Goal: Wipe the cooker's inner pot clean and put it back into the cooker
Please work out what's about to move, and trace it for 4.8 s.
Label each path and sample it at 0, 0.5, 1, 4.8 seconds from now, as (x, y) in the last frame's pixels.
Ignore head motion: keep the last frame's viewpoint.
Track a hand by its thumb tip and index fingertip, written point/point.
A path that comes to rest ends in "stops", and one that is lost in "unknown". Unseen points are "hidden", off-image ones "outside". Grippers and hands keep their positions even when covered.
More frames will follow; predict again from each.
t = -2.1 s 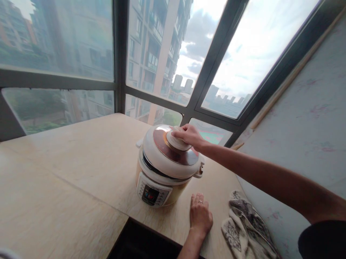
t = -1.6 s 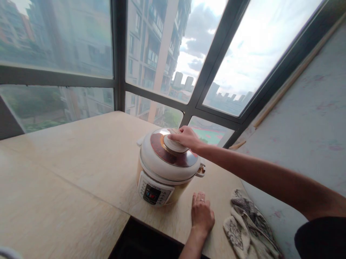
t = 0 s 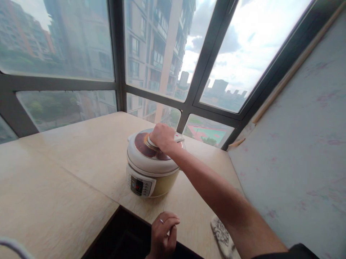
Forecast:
left hand: (173, 223)/(182, 224) (116, 146)/(116, 142) unknown
right hand: (156, 132)/(158, 130) (157, 131)/(157, 130) (157, 131)/(156, 130) (189, 162)/(192, 153)

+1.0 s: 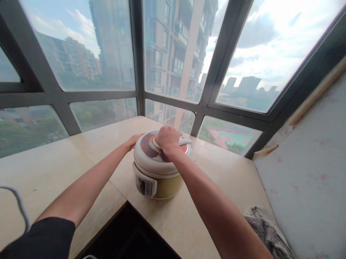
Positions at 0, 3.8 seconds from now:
right hand: (161, 133)/(162, 132) (193, 166)/(198, 157)

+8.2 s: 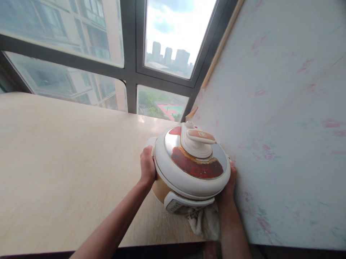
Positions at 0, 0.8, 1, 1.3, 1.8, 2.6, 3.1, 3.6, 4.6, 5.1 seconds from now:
white and maroon cooker lid: (192, 158) (200, 156) stops
gold and white electric cooker body: (185, 192) (188, 185) stops
left hand: (150, 146)/(151, 155) (115, 192)/(122, 188) (117, 180)/(121, 173) (121, 174)/(127, 170) (117, 174)/(124, 171) (116, 173)/(123, 173) (116, 172)/(119, 177) stops
right hand: (230, 161)/(216, 156) (129, 200)/(130, 197) (120, 181)/(119, 181) (118, 178)/(116, 181) (116, 183)/(112, 186) (120, 177)/(121, 174) (120, 176)/(119, 174) (118, 180)/(118, 176) stops

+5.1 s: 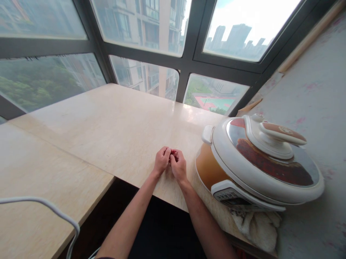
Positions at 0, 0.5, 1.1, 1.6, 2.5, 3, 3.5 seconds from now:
left hand: (170, 149)/(171, 153) (170, 149)/(170, 154) (170, 151)/(171, 155) (172, 154)/(172, 155) (170, 154)/(171, 158) (171, 155)/(172, 158) (172, 157)/(171, 159)

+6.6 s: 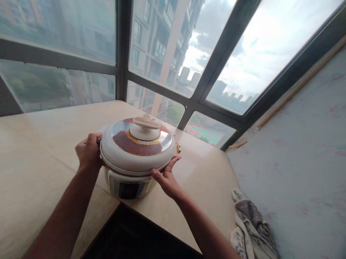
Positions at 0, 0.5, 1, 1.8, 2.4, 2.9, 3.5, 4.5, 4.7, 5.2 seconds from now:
white and maroon cooker lid: (138, 141) (105, 121) (108, 118) stops
gold and white electric cooker body: (134, 176) (103, 155) (112, 150) stops
right hand: (151, 170)/(178, 156) (111, 148)/(150, 134) (145, 176)/(155, 153) (213, 185)/(211, 181) (209, 187)/(203, 184) stops

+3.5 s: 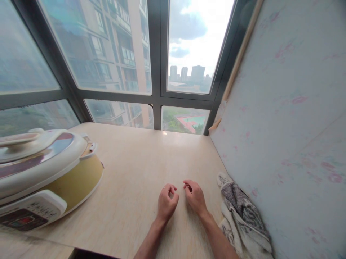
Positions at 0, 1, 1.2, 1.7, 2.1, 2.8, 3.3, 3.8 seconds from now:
left hand: (175, 194)/(172, 195) (174, 197)/(174, 196) (174, 197)/(173, 196) (174, 197)/(173, 196) (174, 197)/(173, 196) (174, 196)/(176, 194) (174, 198)/(173, 196) (173, 202)/(171, 200)

